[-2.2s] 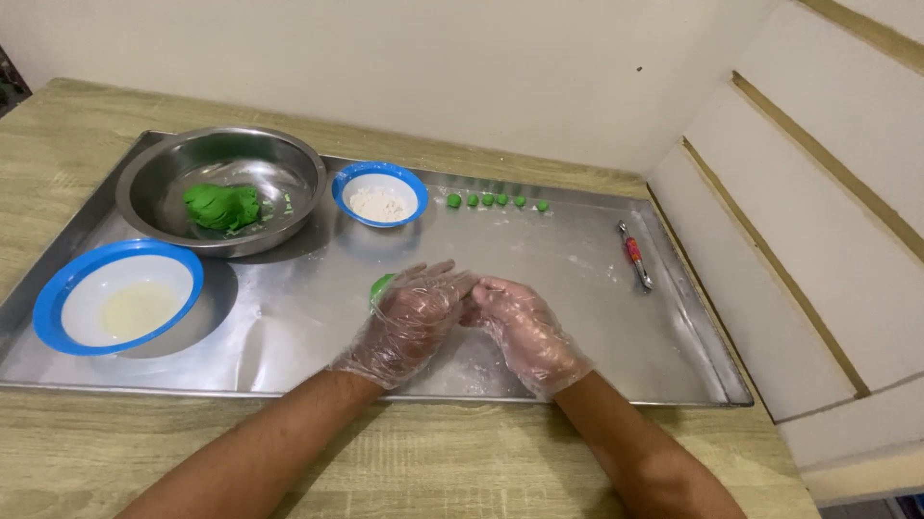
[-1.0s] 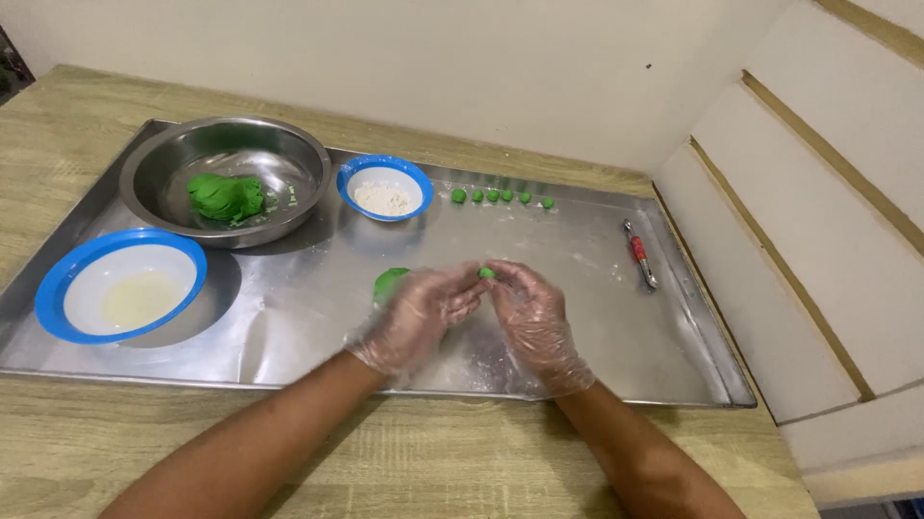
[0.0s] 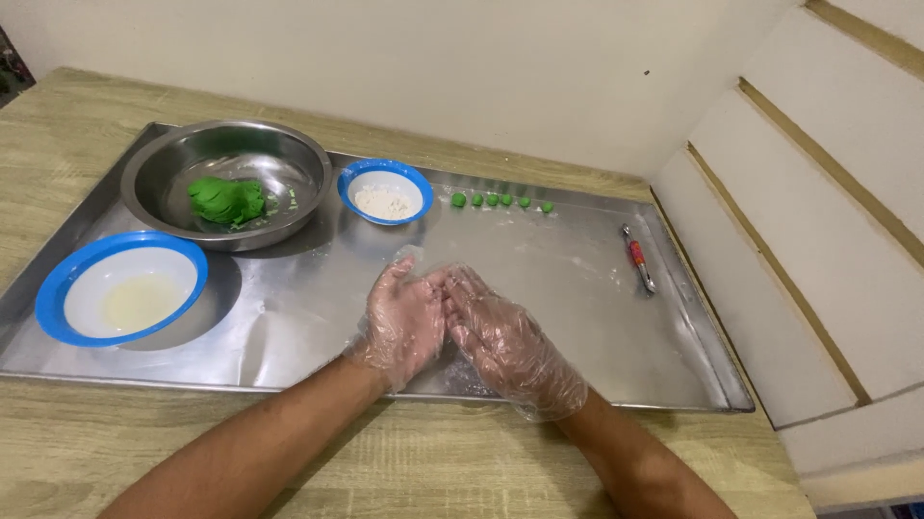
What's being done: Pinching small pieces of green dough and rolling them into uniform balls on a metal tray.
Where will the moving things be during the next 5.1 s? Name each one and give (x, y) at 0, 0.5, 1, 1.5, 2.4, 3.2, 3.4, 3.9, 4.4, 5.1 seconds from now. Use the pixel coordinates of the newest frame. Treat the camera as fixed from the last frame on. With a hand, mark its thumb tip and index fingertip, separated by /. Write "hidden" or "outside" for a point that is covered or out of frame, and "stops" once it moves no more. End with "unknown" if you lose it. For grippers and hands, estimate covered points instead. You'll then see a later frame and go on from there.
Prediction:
left hand: (410, 260)/(463, 273) (471, 281)/(477, 288) (479, 286)/(483, 290) (447, 263)/(474, 288) (415, 257)/(468, 264) (417, 256)/(467, 272) (440, 266)/(469, 278) (471, 284)/(473, 293) (485, 294)/(485, 295) (467, 286)/(488, 289)
right hand: (457, 325)/(445, 280) (466, 307)/(462, 280) (464, 302)/(468, 284) (469, 299)/(470, 276) (472, 313)/(466, 267) (463, 314)/(455, 277) (458, 305)/(456, 281) (455, 310)/(467, 268) (462, 309)/(463, 270) (465, 299)/(461, 275)

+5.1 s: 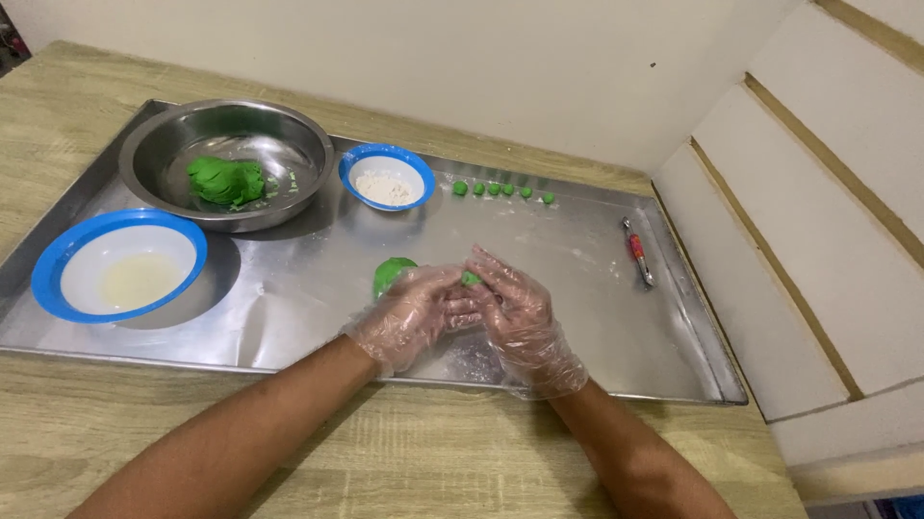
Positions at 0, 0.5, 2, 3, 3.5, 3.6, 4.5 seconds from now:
left hand: (468, 272)/(489, 276) (488, 280)/(484, 276) (482, 288)/(487, 268) (471, 310)/(484, 270) (472, 327)/(494, 296) (473, 327)/(491, 294) (472, 332)/(491, 287)
right hand: (466, 285)/(463, 261) (457, 308)/(461, 255) (461, 293)/(463, 278) (496, 272)/(493, 259) (513, 275)/(498, 274) (524, 268)/(500, 273) (521, 263)/(472, 276)

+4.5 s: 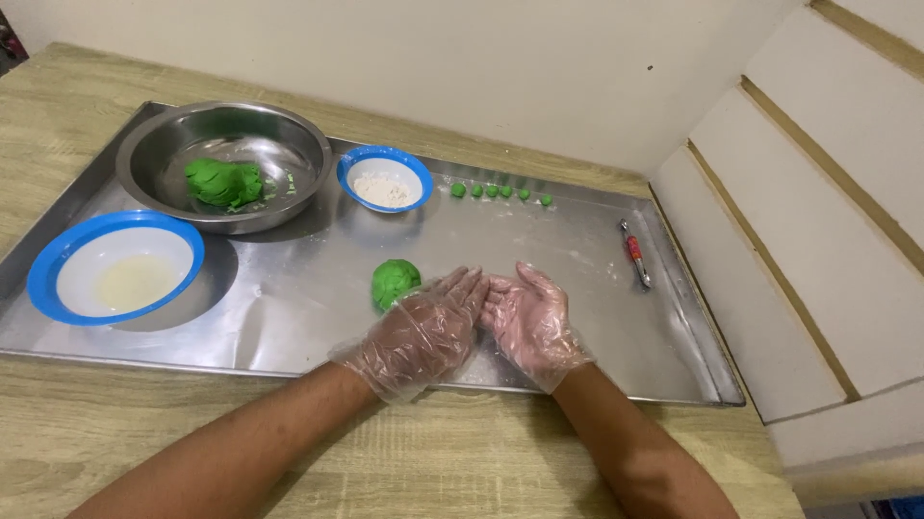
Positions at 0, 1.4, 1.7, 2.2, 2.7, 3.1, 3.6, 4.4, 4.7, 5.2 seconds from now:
left hand: (470, 333)/(489, 288) (468, 323)/(494, 280) (473, 327)/(502, 290) (464, 330)/(479, 264) (443, 289)/(470, 266) (420, 256)/(453, 275) (398, 252)/(455, 253) (422, 257)/(464, 258) (470, 265)/(479, 279) (483, 287)/(490, 293)
right hand: (519, 264)/(471, 277) (524, 257)/(462, 279) (540, 249)/(475, 263) (477, 290)/(470, 277) (473, 285)/(474, 258) (451, 322)/(443, 273) (447, 322)/(440, 273) (457, 291)/(463, 270) (462, 292)/(470, 258) (457, 300)/(456, 268)

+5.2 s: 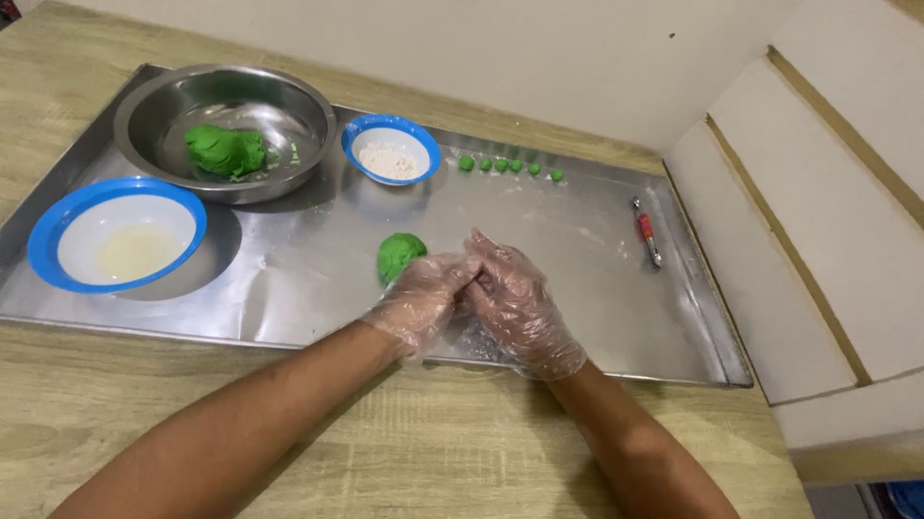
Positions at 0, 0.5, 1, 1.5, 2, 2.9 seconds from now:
left hand: (492, 262)/(498, 269) (470, 248)/(484, 256) (488, 251)/(486, 260) (485, 255)/(498, 262) (479, 249)/(484, 245) (473, 260)/(492, 233)
right hand: (465, 276)/(464, 242) (474, 268)/(470, 240) (464, 279)/(464, 226) (468, 278)/(468, 251) (480, 260)/(486, 258) (475, 265)/(477, 247)

